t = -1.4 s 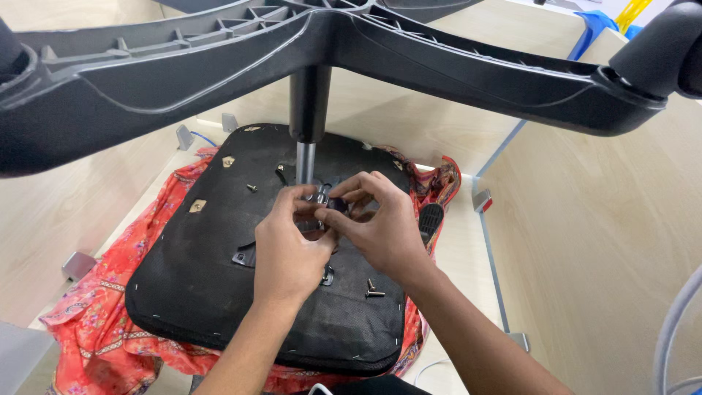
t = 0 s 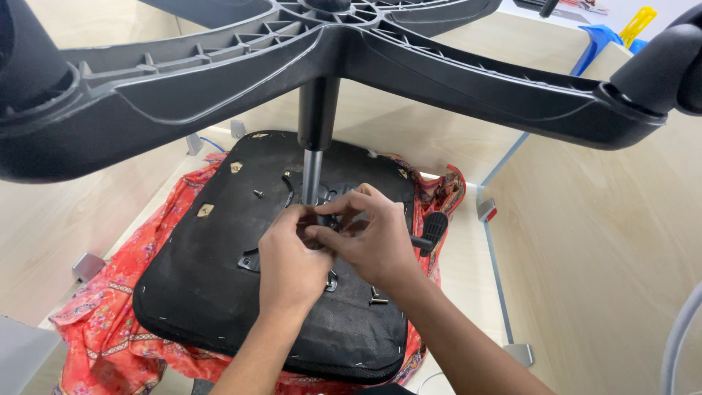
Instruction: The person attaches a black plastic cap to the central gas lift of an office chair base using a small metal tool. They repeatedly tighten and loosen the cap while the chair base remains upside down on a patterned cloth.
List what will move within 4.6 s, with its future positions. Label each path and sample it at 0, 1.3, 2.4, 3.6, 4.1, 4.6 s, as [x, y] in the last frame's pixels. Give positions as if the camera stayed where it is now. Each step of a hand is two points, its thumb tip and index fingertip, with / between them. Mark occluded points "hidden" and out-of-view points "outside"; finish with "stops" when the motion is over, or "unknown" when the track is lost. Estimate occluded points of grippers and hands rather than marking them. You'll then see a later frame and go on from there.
black-handled screwdriver: [325, 223] [330, 224] [328, 230] [330, 220] [333, 223] [339, 224]
left hand: [332, 233]/[320, 212] [343, 243]/[341, 216] [342, 243]/[325, 216] [343, 230]/[327, 215] [342, 238]/[320, 198] [347, 241]/[337, 223]
right hand: [312, 235]/[322, 215] [335, 225]/[335, 207] [327, 235]/[335, 218] [331, 228]/[331, 209] [330, 227]/[334, 210] [344, 231]/[333, 207]

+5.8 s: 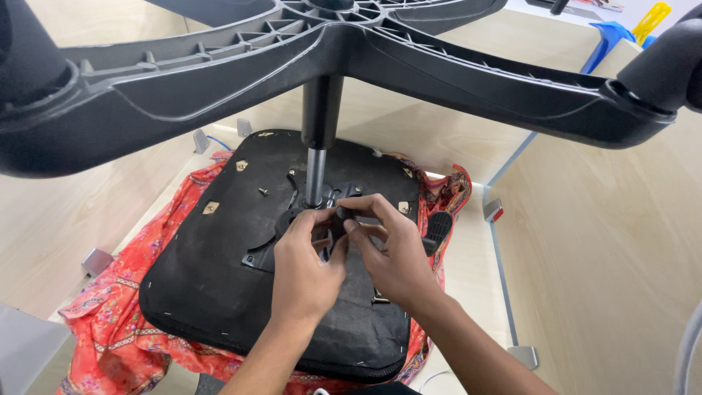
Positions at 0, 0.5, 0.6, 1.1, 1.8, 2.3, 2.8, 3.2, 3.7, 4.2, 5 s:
left hand: [349, 234]/[337, 210] [348, 236]/[337, 210] [351, 239]/[334, 208] [353, 240]/[339, 216] [352, 240]/[338, 220] [351, 244]/[339, 215] [351, 246]/[337, 219] [354, 246]/[340, 215] [357, 246]/[349, 216] [351, 242]/[344, 217] [361, 249]/[346, 222]
right hand: [344, 226]/[342, 207] [337, 224]/[338, 207] [332, 225]/[347, 211] [331, 233]/[348, 220] [326, 230]/[342, 217] [330, 233]/[340, 216] [332, 235]/[352, 222] [334, 233]/[346, 217] [337, 234]/[353, 225] [335, 231]/[349, 223] [335, 225]/[345, 220]

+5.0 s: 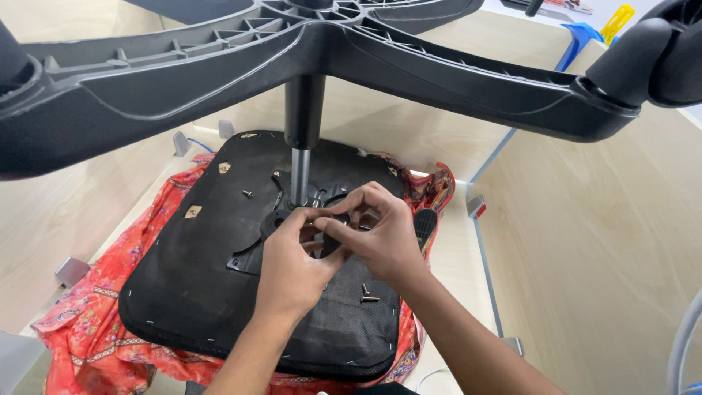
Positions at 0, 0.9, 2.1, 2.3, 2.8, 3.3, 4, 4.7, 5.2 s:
left hand: [350, 247]/[334, 220] [341, 238]/[328, 212] [334, 240]/[323, 211] [332, 240]/[322, 214] [342, 244]/[318, 227] [337, 243]/[311, 192] [330, 240]/[322, 215] [344, 238]/[328, 205] [342, 237]/[329, 216]
right hand: [323, 224]/[333, 218] [322, 226]/[339, 218] [324, 225]/[331, 215] [319, 230]/[333, 220] [326, 222]/[331, 218] [324, 228]/[327, 213] [317, 230]/[331, 216] [326, 220]/[334, 208] [329, 220]/[351, 213]

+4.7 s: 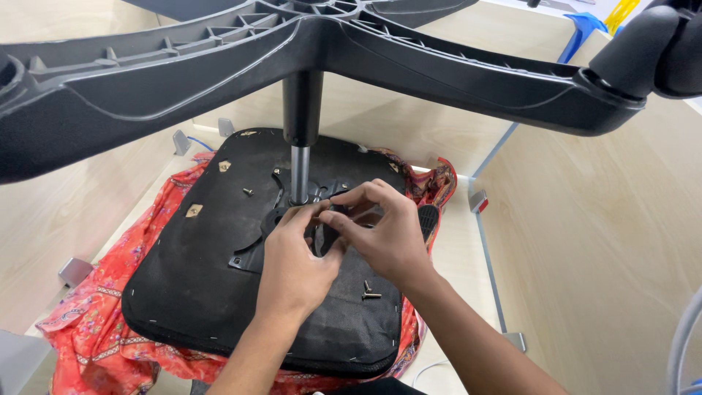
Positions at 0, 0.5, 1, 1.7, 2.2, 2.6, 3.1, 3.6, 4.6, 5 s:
black-handled screwdriver: [328, 222] [331, 221] [321, 222] [322, 221] [324, 224] [330, 221] [329, 218] [335, 214] [294, 212] [278, 223]
left hand: [344, 236]/[328, 203] [342, 235]/[329, 214] [331, 228]/[321, 201] [333, 231]/[301, 176] [336, 237]/[314, 198] [336, 236]/[327, 206] [340, 236]/[336, 208] [336, 228]/[335, 205] [313, 214]/[304, 192] [296, 221]/[284, 201]
right hand: [325, 218]/[334, 206] [329, 218]/[351, 211] [313, 226]/[328, 213] [321, 222]/[319, 206] [326, 224]/[328, 209] [328, 223]/[332, 204] [326, 218]/[328, 206] [330, 217]/[331, 203] [365, 262]/[359, 259] [365, 309]/[358, 294]

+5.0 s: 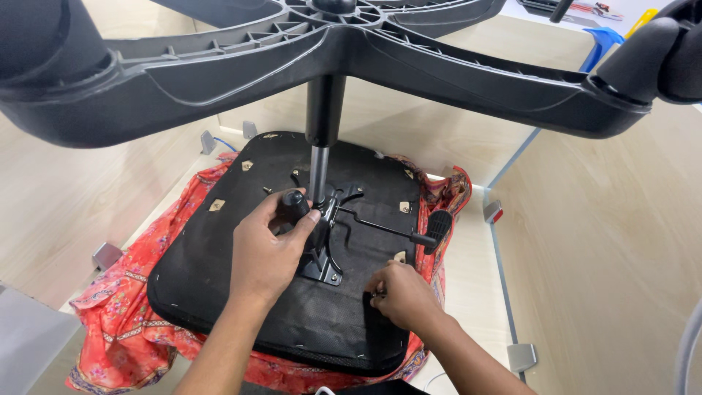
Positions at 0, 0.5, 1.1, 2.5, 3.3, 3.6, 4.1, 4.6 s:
black-handled screwdriver: [298, 215] [241, 239] [246, 272] [264, 268] [316, 219] [311, 219] [337, 227] [266, 242]
metal screw: [376, 296] [379, 294] [382, 275] [379, 280] [415, 171] [412, 167] [417, 168] [416, 178]
black office chair with five-star base: [329, 60] [329, 60] [329, 60] [329, 60] [411, 68] [375, 46] [292, 54] [329, 38]
left hand: [316, 214]/[305, 195] [238, 207]/[237, 209] [236, 230]/[239, 236] [249, 204]/[259, 228] [279, 103]/[313, 121] [316, 123]/[342, 110] [372, 151]/[382, 118] [271, 170]/[290, 182]
right hand: [377, 304]/[370, 290] [380, 299]/[369, 289] [370, 277]/[367, 270] [373, 275]/[369, 267] [403, 155]/[359, 108] [409, 151]/[401, 151] [413, 145]/[393, 159] [415, 163]/[398, 140]

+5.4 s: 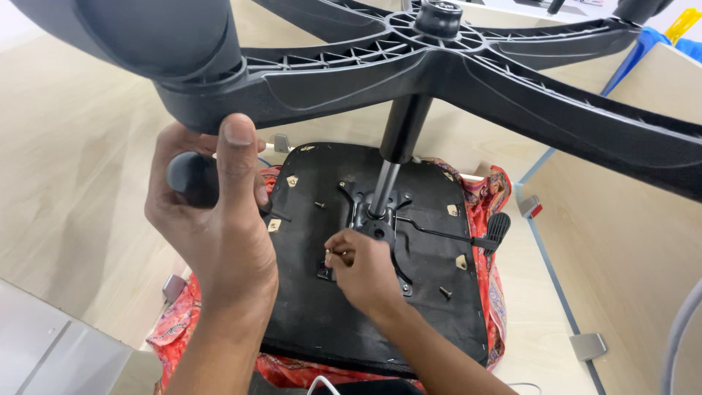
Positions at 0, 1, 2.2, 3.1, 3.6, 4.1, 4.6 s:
black-handled screwdriver: [205, 183] [293, 239] [352, 189] [345, 199] [342, 200] [346, 197] [357, 195]
black office chair with five-star base: [422, 80] [453, 70] stops
left hand: [241, 125]/[237, 149] [303, 199]/[304, 201] [355, 196]/[353, 177] [353, 198]/[335, 179] [349, 194]/[340, 181] [350, 192]/[345, 175] [363, 188]/[356, 169]
right hand: [331, 260]/[330, 250] [335, 261]/[333, 252] [348, 205]/[352, 161] [346, 219]/[342, 170] [343, 211]/[338, 171] [345, 205]/[346, 162] [360, 212]/[360, 155]

